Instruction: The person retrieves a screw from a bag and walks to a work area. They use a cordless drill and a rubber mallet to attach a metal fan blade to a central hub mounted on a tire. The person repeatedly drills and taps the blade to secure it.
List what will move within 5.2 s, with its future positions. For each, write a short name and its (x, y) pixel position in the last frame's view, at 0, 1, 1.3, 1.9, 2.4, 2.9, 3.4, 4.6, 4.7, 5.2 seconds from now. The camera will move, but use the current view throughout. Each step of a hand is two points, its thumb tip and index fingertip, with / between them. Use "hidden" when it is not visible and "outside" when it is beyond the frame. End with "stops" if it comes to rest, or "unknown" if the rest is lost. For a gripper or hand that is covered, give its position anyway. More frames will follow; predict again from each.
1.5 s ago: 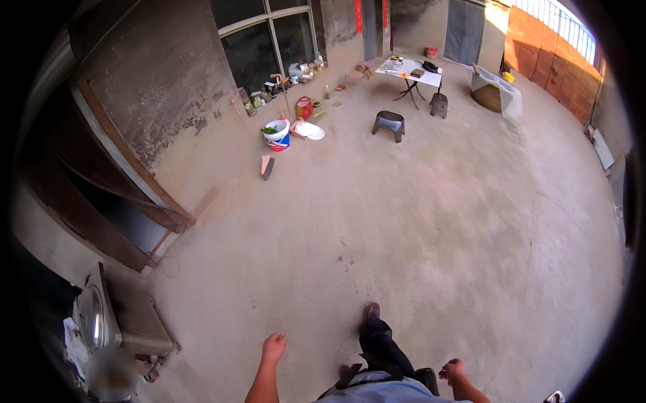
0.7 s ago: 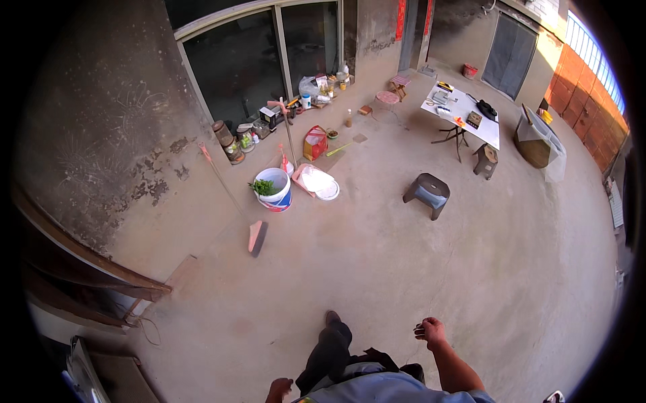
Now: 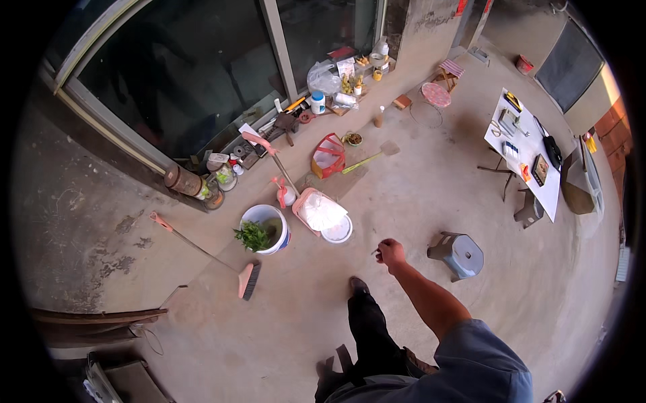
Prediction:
right hand: (380, 245)/(379, 245) outside/(392, 399) outside outside unknown

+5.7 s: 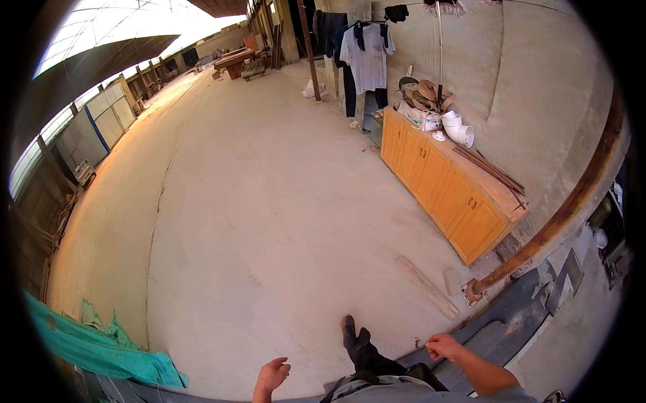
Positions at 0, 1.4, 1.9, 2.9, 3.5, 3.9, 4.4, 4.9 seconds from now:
left hand: (288, 372)/(285, 366) (217, 188)/(217, 193) (206, 169)/(206, 174) (219, 131)/(220, 134) (250, 62)/(252, 62) (260, 48)/(262, 47) (271, 47)/(272, 46) (259, 84)/(259, 84)
right hand: (424, 346)/(423, 347) (238, 106)/(236, 109) (236, 111)/(237, 115) (277, 102)/(286, 102) (281, 105)/(280, 107) (290, 74)/(292, 76) (312, 48)/(317, 49) (313, 62)/(316, 63)

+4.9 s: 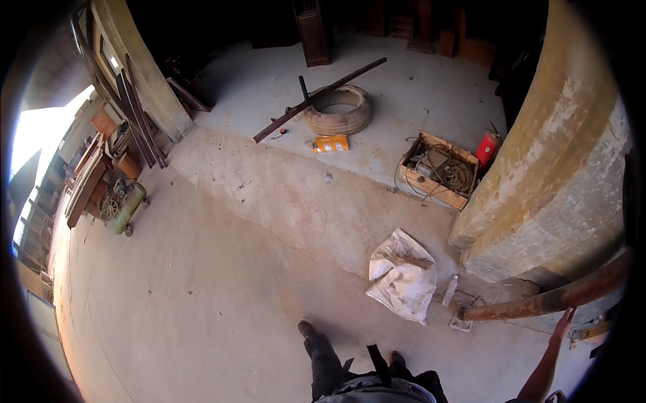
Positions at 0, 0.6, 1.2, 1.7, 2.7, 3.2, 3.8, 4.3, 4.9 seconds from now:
left hand: outside (217, 222)/(219, 219) (184, 236)/(184, 234) (192, 137)/(193, 137) (233, 84)/(234, 85) (252, 68)/(251, 70) (269, 56)/(268, 58) (296, 74)/(299, 76) (309, 103)/(314, 103)
right hand: (566, 307)/(570, 302) (375, 278)/(379, 282) (243, 154)/(246, 158) (234, 140)/(241, 144) (229, 98)/(232, 106) (241, 83)/(242, 94) (250, 66)/(250, 69) (251, 84)/(250, 84) (270, 120)/(268, 125)

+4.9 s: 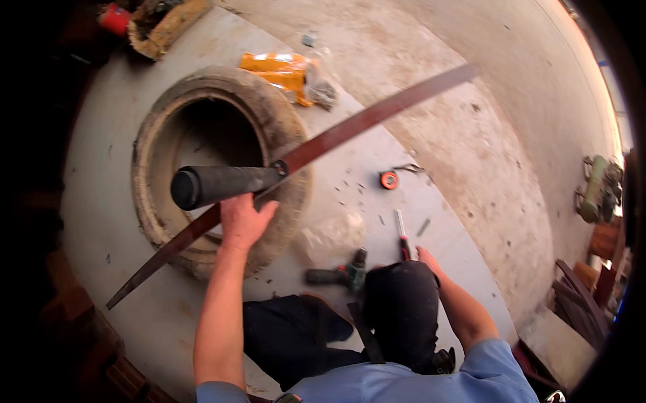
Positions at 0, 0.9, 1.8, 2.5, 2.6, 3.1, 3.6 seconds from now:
long reddish-brown strip with black cylindrical post: (271, 177) (273, 175) (283, 171) (284, 172) stops
screwdriver with red and black handle: (404, 242) (455, 192) (257, 172) (253, 171) hidden hidden hidden
left hand: (270, 205)/(253, 177) (272, 191)/(261, 179) stops
right hand: (408, 261)/(416, 251) (471, 215)/(475, 197) (288, 172)/(283, 158) (273, 173)/(276, 157) (270, 171)/(276, 157) (283, 164)/(289, 161) (280, 163)/(293, 156)

